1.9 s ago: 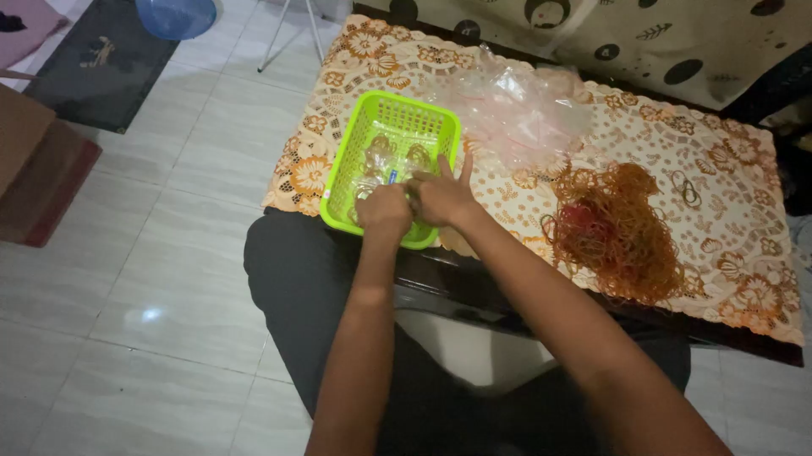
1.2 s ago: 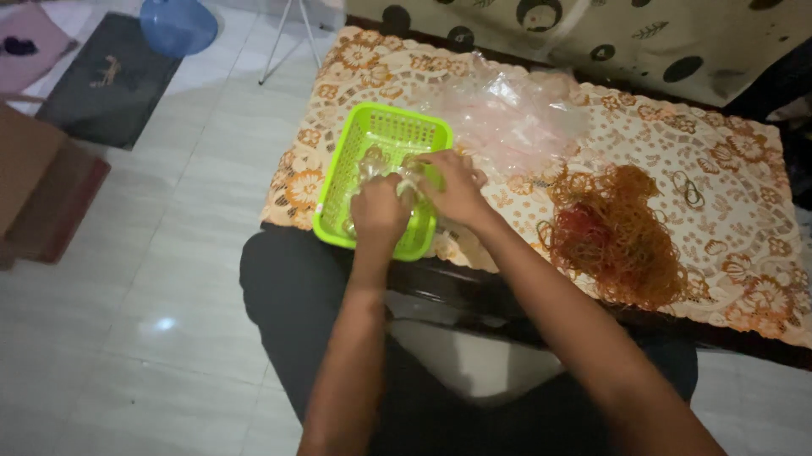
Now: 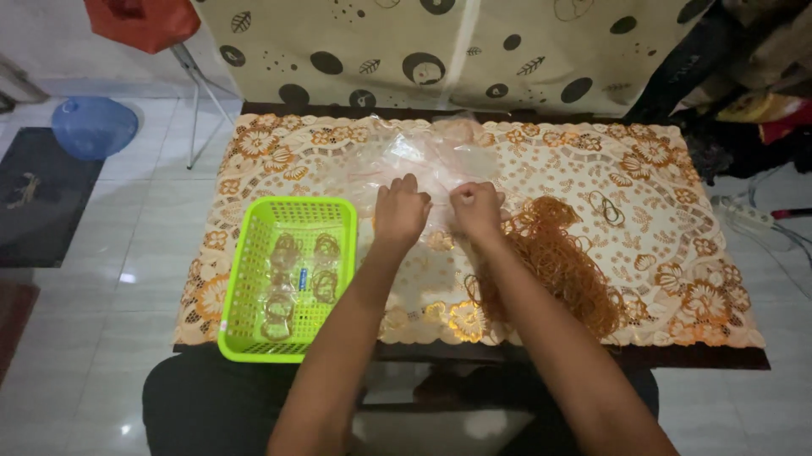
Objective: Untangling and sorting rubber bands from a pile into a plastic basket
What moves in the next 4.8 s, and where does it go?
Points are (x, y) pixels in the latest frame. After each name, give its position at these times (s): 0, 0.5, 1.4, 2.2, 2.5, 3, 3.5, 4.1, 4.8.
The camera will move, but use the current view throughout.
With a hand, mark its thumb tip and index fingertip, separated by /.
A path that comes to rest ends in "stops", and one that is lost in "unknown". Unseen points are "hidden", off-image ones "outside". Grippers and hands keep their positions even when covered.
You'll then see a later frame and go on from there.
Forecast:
small clear plastic bag: hidden (453, 291) (444, 314) (449, 334) (478, 313) (489, 298) (490, 301) (491, 291) (474, 284)
left hand: (430, 205)/(423, 206) (444, 284)/(443, 283) (429, 326)/(422, 296) (456, 373)/(462, 311) (469, 379)/(455, 313) (471, 369)/(463, 320) stops
right hand: (452, 196)/(452, 195) (476, 288)/(469, 277) (476, 321)/(474, 312) (462, 329)/(462, 322) (491, 320)/(491, 311) (498, 319)/(499, 317) (498, 320)/(500, 320) (498, 309)/(501, 308) (487, 294)/(490, 291)

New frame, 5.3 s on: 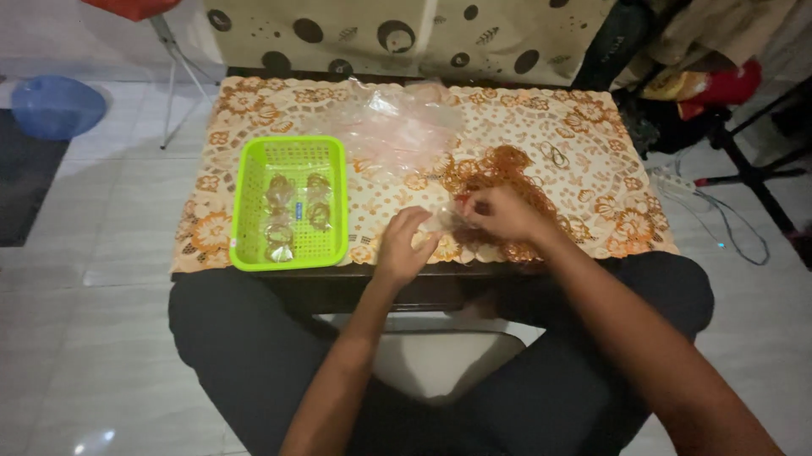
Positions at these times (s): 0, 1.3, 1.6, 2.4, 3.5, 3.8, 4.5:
left hand: (439, 237)/(432, 216) (440, 227)/(436, 232) (455, 231)/(442, 230) (463, 248)/(465, 209) (464, 207)/(474, 207) (470, 207)/(479, 216) (459, 197)/(471, 201)
right hand: (465, 219)/(464, 218) (463, 216)/(467, 217) (464, 215)/(467, 215) (472, 216)/(468, 211) (484, 210)/(477, 208) stops

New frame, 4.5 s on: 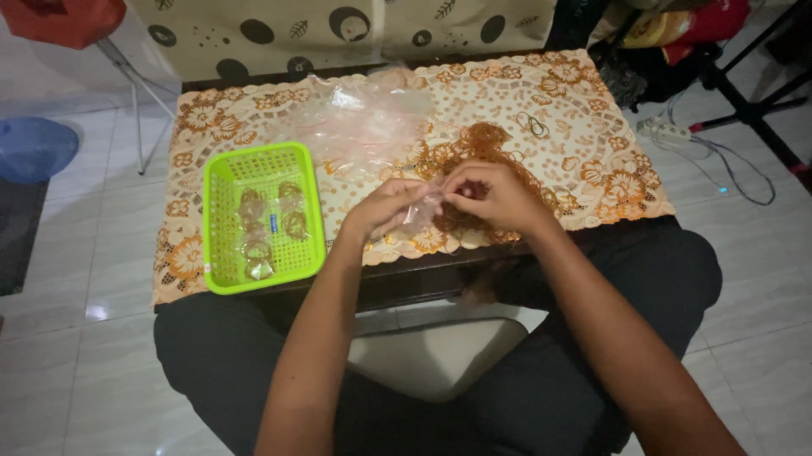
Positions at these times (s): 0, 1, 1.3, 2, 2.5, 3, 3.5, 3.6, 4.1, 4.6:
small clear plastic bag: (422, 209) (438, 207) (437, 225) (414, 245) (389, 235) (387, 237) (401, 234) (401, 234) (411, 240) (403, 241)
tan rubber band: hidden hidden hidden hidden hidden hidden (434, 214) (433, 217) (421, 234) (401, 243)
left hand: (428, 187)/(442, 188) (440, 218)/(441, 207) (437, 214)/(452, 215) (427, 251)/(431, 242) (416, 242)/(397, 212) (418, 246)/(395, 209) (428, 247)/(402, 209) (429, 250)/(403, 211) (430, 257)/(410, 219) (426, 248)/(402, 216)
right hand: (448, 200)/(441, 193) (466, 208)/(464, 199) (461, 235)/(455, 227) (443, 255)/(428, 248) (450, 243)/(444, 232) (448, 227)/(449, 225) (443, 214)/(444, 206) (440, 215)/(441, 209) (430, 229)/(427, 221) (447, 201)/(441, 200)

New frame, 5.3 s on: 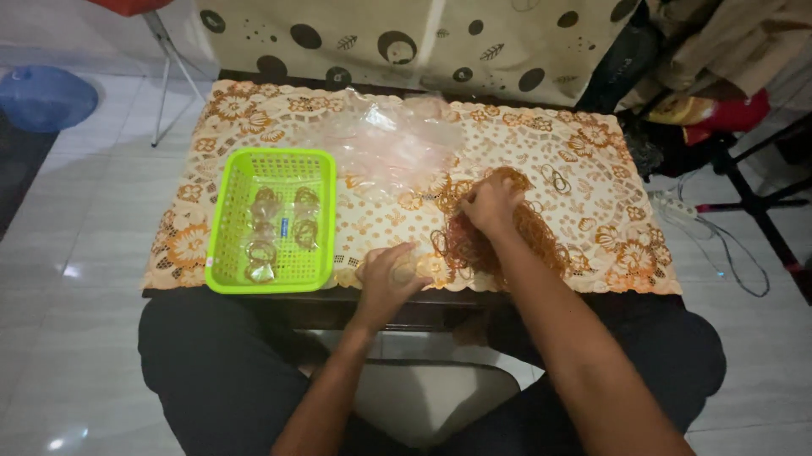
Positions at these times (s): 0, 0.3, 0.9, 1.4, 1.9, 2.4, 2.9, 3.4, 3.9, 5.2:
small clear plastic bag: (403, 270) (401, 275) (406, 270) (404, 241) (411, 240) (411, 242) (406, 247) (399, 250) (397, 255) (417, 258)
tan rubber band: (402, 274) (397, 278) (403, 271) (399, 243) (403, 245) hidden hidden hidden hidden hidden
tan rubber band: hidden hidden (494, 195) (442, 222) (430, 218) (416, 233) (409, 244) hidden hidden hidden
left hand: (434, 286)/(414, 247) (427, 288)/(409, 253) (436, 280)/(414, 247) (428, 251)/(406, 215) (436, 251)/(410, 219) (427, 252)/(408, 221) (425, 250)/(406, 222) (423, 250)/(396, 224) (427, 260)/(396, 231) (444, 267)/(410, 234)
right hand: (465, 203)/(473, 203) (475, 201)/(482, 199) (499, 196)/(502, 196) (452, 216)/(455, 213) (441, 216)/(443, 212) (423, 226)/(425, 221) (418, 233)/(418, 230) (463, 228)/(462, 224) (452, 238)/(448, 231) (440, 237)/(441, 229)

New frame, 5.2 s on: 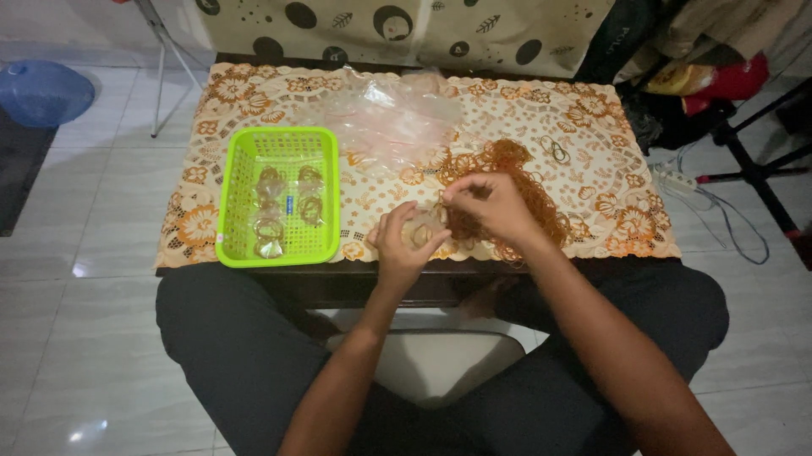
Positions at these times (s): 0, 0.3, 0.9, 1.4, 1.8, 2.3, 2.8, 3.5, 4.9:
small clear plastic bag: (422, 227) (419, 226) (406, 227) (401, 228) (399, 230) (413, 229) (416, 229) (409, 227) (402, 232)
tan rubber band: hidden hidden hidden hidden (455, 185) (440, 186) (422, 204) hidden hidden
left hand: (449, 235)/(415, 203) (444, 234)/(413, 203) (439, 228)/(406, 202) (435, 228)/(402, 203) (432, 229)/(399, 202) (441, 232)/(406, 206) (434, 232)/(404, 204) (433, 230)/(399, 204) (433, 235)/(398, 209)
right hand: (445, 203)/(446, 195) (428, 216)/(428, 211) (466, 185)/(466, 183) (458, 192)/(464, 185) (461, 174)/(462, 173) (458, 184)/(455, 177) (430, 198)/(433, 195) (440, 199)/(440, 203) (459, 198)/(462, 196)

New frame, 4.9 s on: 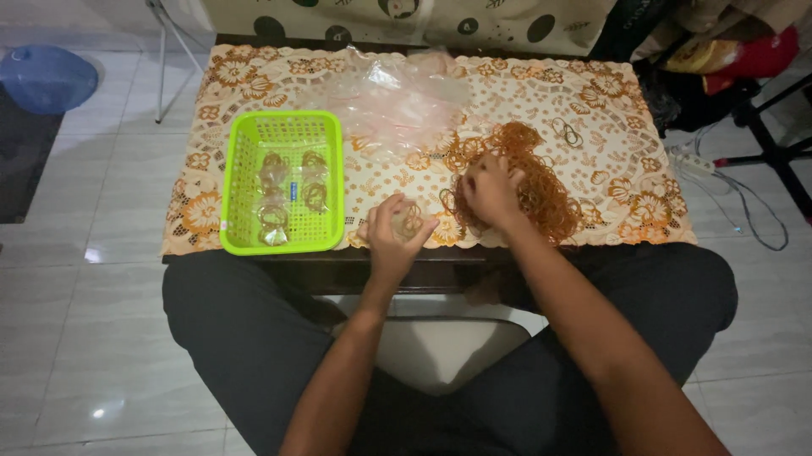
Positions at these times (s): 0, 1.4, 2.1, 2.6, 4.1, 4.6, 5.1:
right hand: (466, 185)/(469, 183) (447, 205)/(439, 197) (439, 207)/(434, 199) (485, 202)/(483, 198) (441, 198)/(440, 190) (433, 209)/(432, 200) (455, 188)/(451, 186)

